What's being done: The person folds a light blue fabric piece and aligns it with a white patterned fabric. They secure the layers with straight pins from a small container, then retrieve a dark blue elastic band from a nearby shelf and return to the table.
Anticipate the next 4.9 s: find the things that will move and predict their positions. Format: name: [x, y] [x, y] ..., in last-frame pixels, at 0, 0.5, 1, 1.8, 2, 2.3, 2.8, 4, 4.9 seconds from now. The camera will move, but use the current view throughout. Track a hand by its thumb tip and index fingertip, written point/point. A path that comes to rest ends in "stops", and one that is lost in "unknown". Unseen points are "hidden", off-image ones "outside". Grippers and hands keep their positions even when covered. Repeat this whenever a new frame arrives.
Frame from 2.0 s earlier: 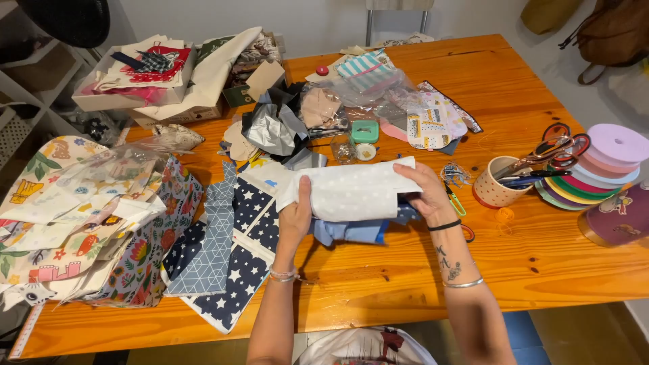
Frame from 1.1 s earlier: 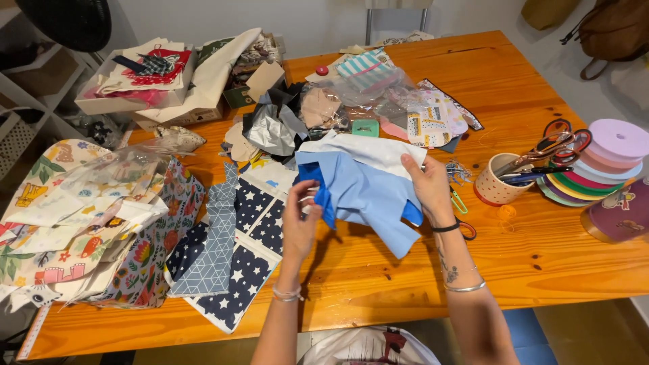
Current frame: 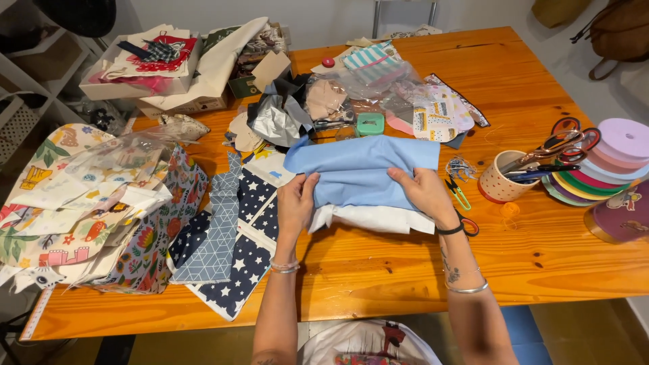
white patterned and light blue layered fabric piece: [363, 185] [362, 193] [357, 183] [367, 199] [364, 209] [365, 214] [362, 214] [378, 192] [372, 216]
left hand: [315, 174]/[312, 196] [259, 176]/[281, 185] [311, 181]/[320, 201] [320, 184]/[317, 181] [322, 192]/[320, 194] [324, 207]/[307, 201] [391, 224]/[381, 200] [345, 188]/[341, 170] [335, 188]/[340, 181]
right hand: [392, 171]/[417, 193] [398, 164]/[413, 185] [414, 157]/[410, 151] [422, 171]/[426, 169] [403, 190]/[417, 184] [400, 206]/[408, 192] [401, 202]/[406, 186] [399, 191]/[420, 172] [407, 190]/[415, 175]

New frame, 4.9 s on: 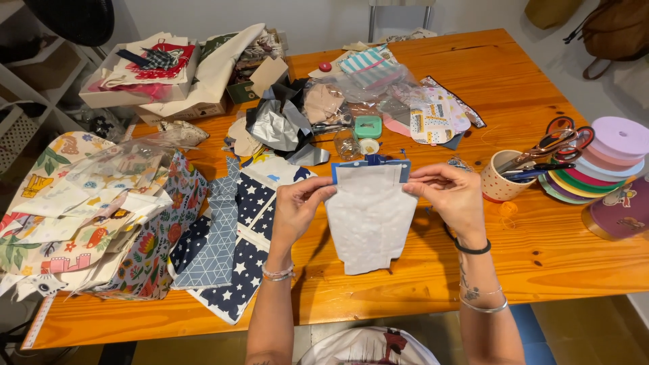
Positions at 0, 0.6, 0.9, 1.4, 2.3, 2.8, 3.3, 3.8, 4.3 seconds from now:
white patterned and light blue layered fabric piece: [370, 214] [376, 234] [379, 234] [372, 229] [365, 235] [368, 236] [368, 242] stops
left hand: [333, 187]/[337, 180] [339, 201]/[340, 186] [366, 198]/[363, 184] [382, 229]/[382, 209] [358, 197]/[355, 176] [360, 196]/[359, 180] [360, 193]/[356, 196] [353, 191]/[346, 192] [357, 190]/[352, 184]
right hand: [404, 187]/[411, 173] [395, 198]/[401, 188] [394, 198]/[395, 186] [379, 209]/[380, 194] [371, 219]/[381, 202] [373, 210]/[379, 182] [377, 192]/[376, 187] [380, 197]/[385, 186] [379, 196]/[376, 185]

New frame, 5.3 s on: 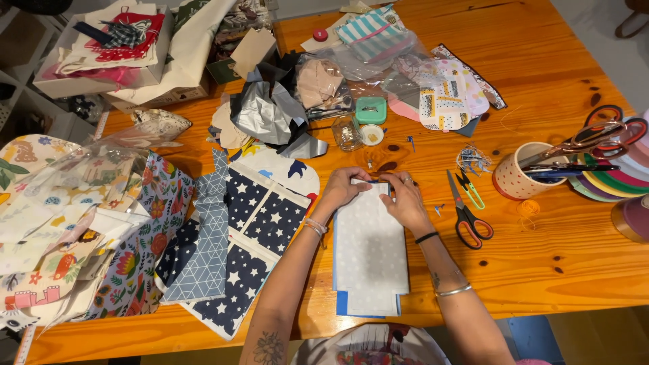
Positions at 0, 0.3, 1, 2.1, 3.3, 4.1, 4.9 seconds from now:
white patterned and light blue layered fabric piece: [370, 249] [369, 248] [364, 251] [374, 241] [372, 229] [370, 162] [383, 200]
left hand: [370, 188]/[371, 181] [367, 188]/[367, 175] [353, 194]/[350, 192] [356, 187]/[346, 190] [356, 176]/[349, 172] [411, 204]/[380, 145] [368, 196]/[356, 168]
right hand: [383, 194]/[381, 177] [381, 192]/[381, 184] [382, 199]/[384, 190] [384, 192]/[392, 177] [389, 179]/[394, 168] [376, 169]/[384, 166] [403, 167]/[408, 161]

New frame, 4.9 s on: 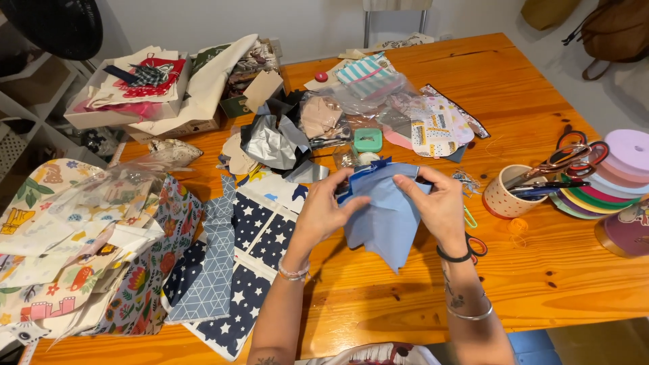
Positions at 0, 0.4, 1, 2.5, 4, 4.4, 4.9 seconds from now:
white patterned and light blue layered fabric piece: [382, 210] [378, 232] [372, 224] [371, 237] [370, 252] stops
left hand: [369, 204]/[358, 180] [347, 187]/[357, 175] [363, 190]/[362, 180] [349, 183]/[354, 183] [354, 200]/[351, 203] stops
right hand: [398, 181]/[403, 176] [398, 182]/[403, 178] [390, 185]/[389, 181] [368, 191]/[367, 179] [374, 192]/[371, 190] [372, 202]/[376, 193] [371, 199]/[383, 189]

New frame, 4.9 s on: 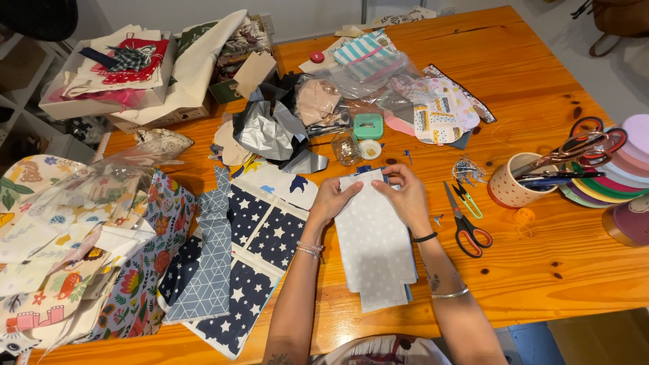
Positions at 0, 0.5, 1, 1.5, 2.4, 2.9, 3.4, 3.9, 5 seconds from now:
small mint green pin container: [368, 126] [368, 126] [368, 126] [368, 126] [368, 126] [368, 126] [368, 126] [372, 126] [386, 164]
left hand: [356, 186]/[354, 190] [359, 186]/[356, 191] [361, 173]/[361, 174] [350, 173]/[356, 171] [362, 181]/[359, 178] [365, 184]/[360, 179] [368, 185]/[362, 182] [364, 178]/[358, 176] [372, 183]/[365, 179]
right hand: [373, 183]/[385, 173] [374, 180]/[383, 174] [371, 181]/[379, 177] [370, 182]/[377, 177] [372, 183]/[380, 172] [373, 184]/[380, 175] [383, 160]/[382, 156] [383, 139]/[372, 139] [402, 157]/[399, 154]

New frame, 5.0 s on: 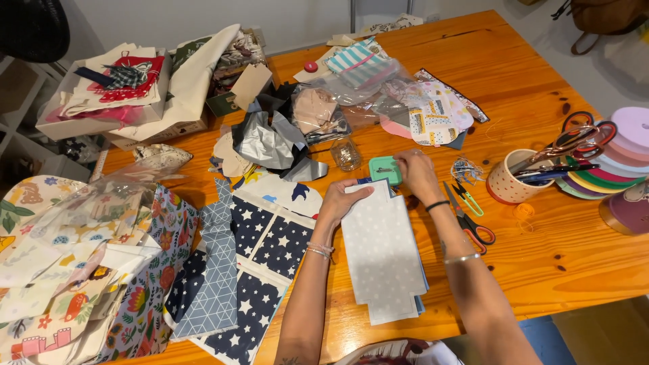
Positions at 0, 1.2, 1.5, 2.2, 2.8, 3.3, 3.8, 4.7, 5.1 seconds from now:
white patterned and light blue layered fabric piece: [381, 251] [385, 254] [387, 254] [390, 249] [392, 244] [395, 246] [392, 247] [377, 235] [376, 231]
left hand: [372, 190]/[365, 186] [378, 190]/[373, 183] [378, 190]/[372, 186] [372, 187]/[368, 186] [370, 194]/[369, 192] [376, 193]/[373, 190] [376, 197]/[370, 189] [376, 184]/[375, 178] [372, 176]/[374, 170]
right hand: [399, 163]/[396, 160] [378, 196]/[385, 201] [376, 195]/[379, 196] [376, 199]/[372, 192] [383, 203]/[380, 204] [381, 199]/[386, 198] [378, 197]/[383, 189] [390, 190]/[394, 182] [391, 184]/[395, 179]

